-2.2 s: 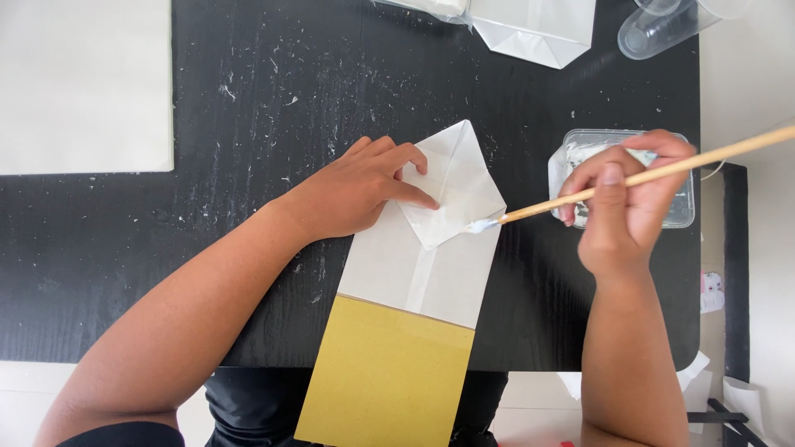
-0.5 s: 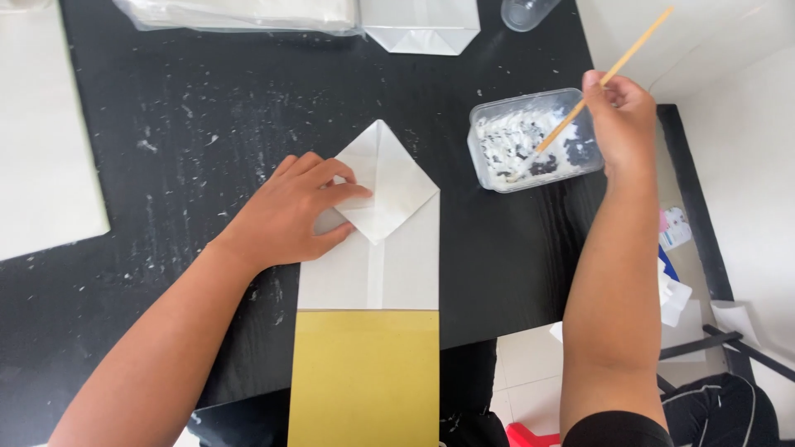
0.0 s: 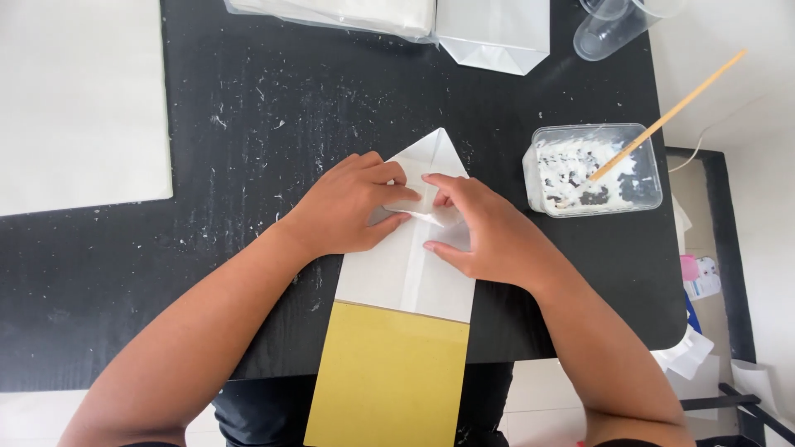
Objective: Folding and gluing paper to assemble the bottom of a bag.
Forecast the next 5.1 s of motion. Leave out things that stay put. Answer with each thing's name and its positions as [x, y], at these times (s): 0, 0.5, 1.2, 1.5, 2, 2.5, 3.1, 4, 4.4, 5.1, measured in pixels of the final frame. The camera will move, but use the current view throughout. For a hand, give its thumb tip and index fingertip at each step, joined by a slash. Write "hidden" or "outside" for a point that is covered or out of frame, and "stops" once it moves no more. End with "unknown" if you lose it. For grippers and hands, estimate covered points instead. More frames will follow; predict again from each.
white and yellow paper bag: [405, 296] [404, 290] [416, 281] [420, 280] stops
left hand: [406, 216]/[413, 202] [403, 204]/[404, 186] [403, 198]/[414, 182] [403, 202]/[414, 185] [402, 199]/[408, 183] [392, 212]/[386, 197] [409, 222]/[407, 187] [392, 208]/[382, 189] [398, 212]/[389, 195] [390, 218]/[374, 208]
right hand: [437, 248]/[428, 190] [441, 207]/[436, 169] [439, 198]/[433, 182] [429, 215]/[424, 175] [432, 216]/[420, 177] [436, 212]/[428, 176] [435, 199]/[425, 182] [441, 203]/[437, 186] [442, 199]/[437, 191] [437, 213]/[435, 193]

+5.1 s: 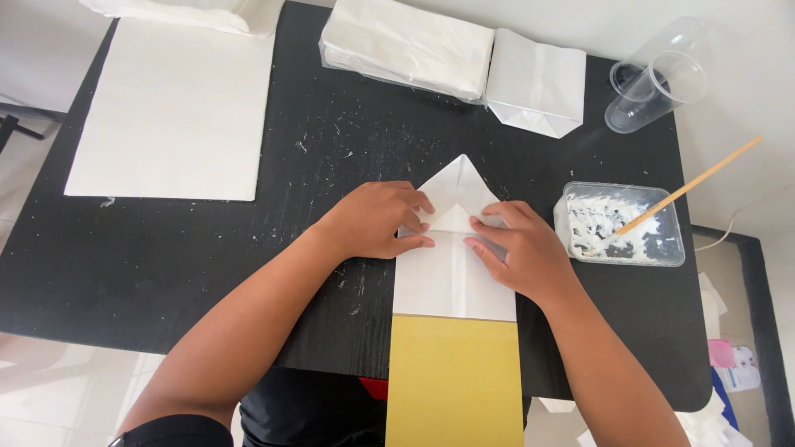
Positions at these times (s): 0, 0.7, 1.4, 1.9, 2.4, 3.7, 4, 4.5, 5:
long wooden glue brush: [683, 190] [683, 190] [683, 190] [683, 190] [685, 190] [759, 185] outside [772, 190] outside
left hand: [434, 241]/[420, 232] [436, 238]/[433, 223] [429, 237]/[423, 232] [432, 236]/[429, 213] [430, 241]/[442, 203] stops
right hand: [474, 244]/[473, 228] [476, 236]/[474, 220] [474, 241]/[476, 231] [527, 220]/[526, 212] [672, 188]/[665, 187] [726, 191]/[715, 198] [778, 204]/[765, 202] [744, 194]/[737, 197] [784, 203]/[772, 195]

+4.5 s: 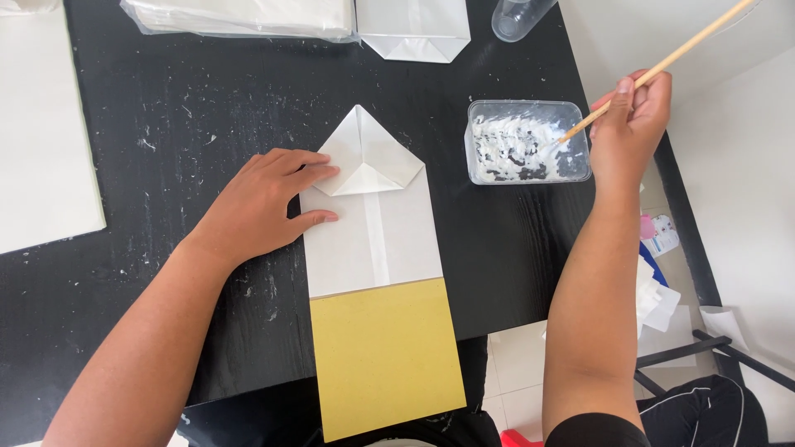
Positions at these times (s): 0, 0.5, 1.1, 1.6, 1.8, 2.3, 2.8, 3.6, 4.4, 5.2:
long wooden glue brush: [653, 71] [679, 83] [619, 85] [621, 81] [637, 84] [654, 82] [655, 89] [473, 102] [473, 108] [476, 119]
clear plastic glue tub: [528, 143] [518, 130] stops
white and yellow paper bag: [375, 273] [375, 273] [375, 273] [375, 273] [375, 273] [375, 273] [378, 274] [386, 291] stops
left hand: [331, 217]/[335, 171] [331, 216]/[334, 172] [361, 205]/[364, 158] [445, 161]/[463, 110] [442, 163]/[461, 111] [442, 167]/[465, 111] [374, 205]/[370, 148] [402, 238]/[390, 178] stops
right hand: [629, 82]/[624, 87] [666, 82]/[654, 76] [575, 93]/[569, 95] [577, 87]/[571, 90] [593, 84]/[585, 87] [634, 76]/[628, 80] [642, 75]/[639, 81] [432, 106]/[440, 97] [420, 119]/[429, 100] [418, 126]/[427, 107]

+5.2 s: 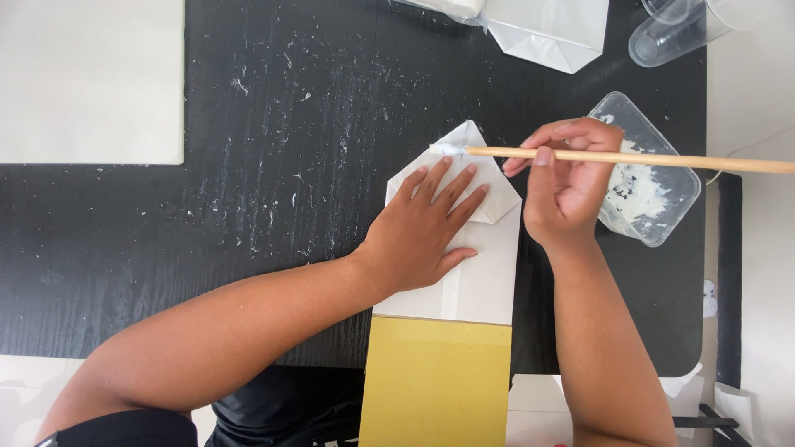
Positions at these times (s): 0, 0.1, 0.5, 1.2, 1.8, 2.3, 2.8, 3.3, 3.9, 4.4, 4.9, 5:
long wooden glue brush: [621, 158] [616, 156] [612, 155] [629, 173] [615, 161] [647, 166] [631, 153] [634, 154] [599, 153] [586, 150] [642, 147] [641, 152]
left hand: [477, 255]/[483, 191] [477, 254]/[482, 191] [485, 258]/[476, 184] [486, 259]/[475, 184] [488, 267]/[477, 179] [487, 266]/[477, 179] [487, 266]/[477, 179] [486, 270]/[476, 183] [488, 263]/[475, 182] stops
right hand: [545, 146]/[563, 128] [547, 143]/[565, 125] [544, 145]/[558, 129] [556, 150]/[576, 133] [549, 141]/[567, 127] [575, 140]/[602, 127] [567, 137]/[587, 127] [573, 133]/[590, 126] [544, 144]/[561, 138] [536, 142]/[551, 136] [583, 129]/[601, 125] [583, 134]/[602, 128]

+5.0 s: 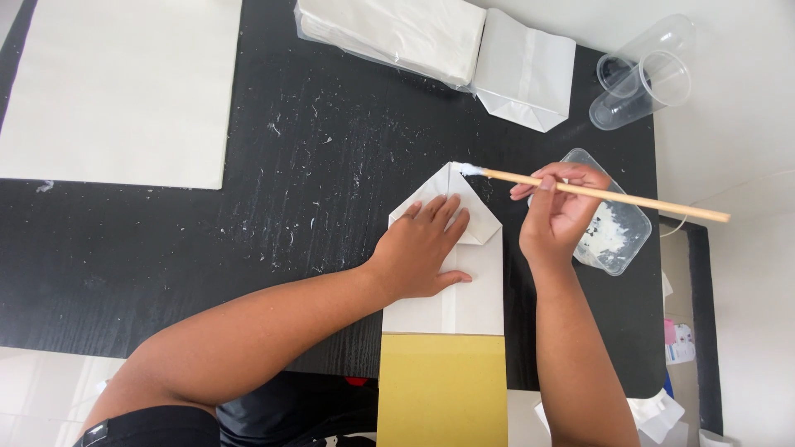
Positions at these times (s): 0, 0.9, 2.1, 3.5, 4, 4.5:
long wooden glue brush: [591, 192] [592, 190] [709, 190] [705, 190] [704, 188] [704, 183]
right hand: [549, 177]/[562, 173] [546, 178]/[558, 169] [661, 173]/[672, 173] [693, 178]/[690, 179] [703, 175]/[694, 176] [690, 173]/[686, 176]

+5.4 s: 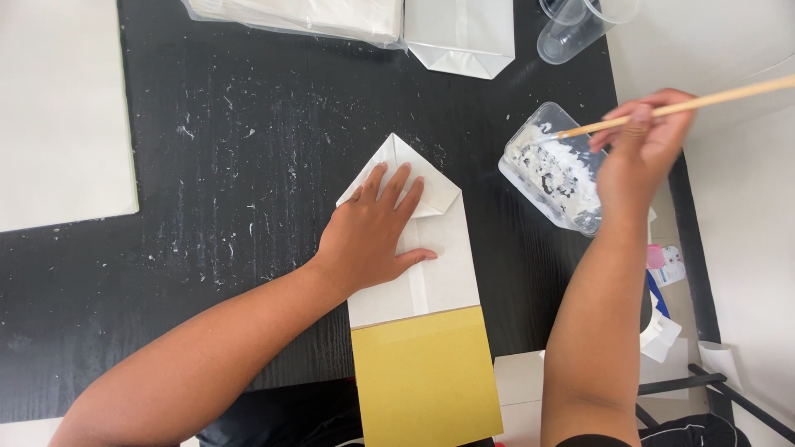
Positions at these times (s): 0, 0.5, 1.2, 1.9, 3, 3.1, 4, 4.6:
long wooden glue brush: [671, 109] [660, 119] [510, 137] [523, 144] [551, 137] [534, 137] [536, 132] [601, 113]
right hand: [647, 101]/[645, 104] [668, 98]/[671, 111] [448, 139]/[462, 130] [458, 139]/[473, 133] [478, 133]/[489, 123] [466, 135]/[474, 125] [472, 135]/[476, 127] [524, 127]/[538, 104]

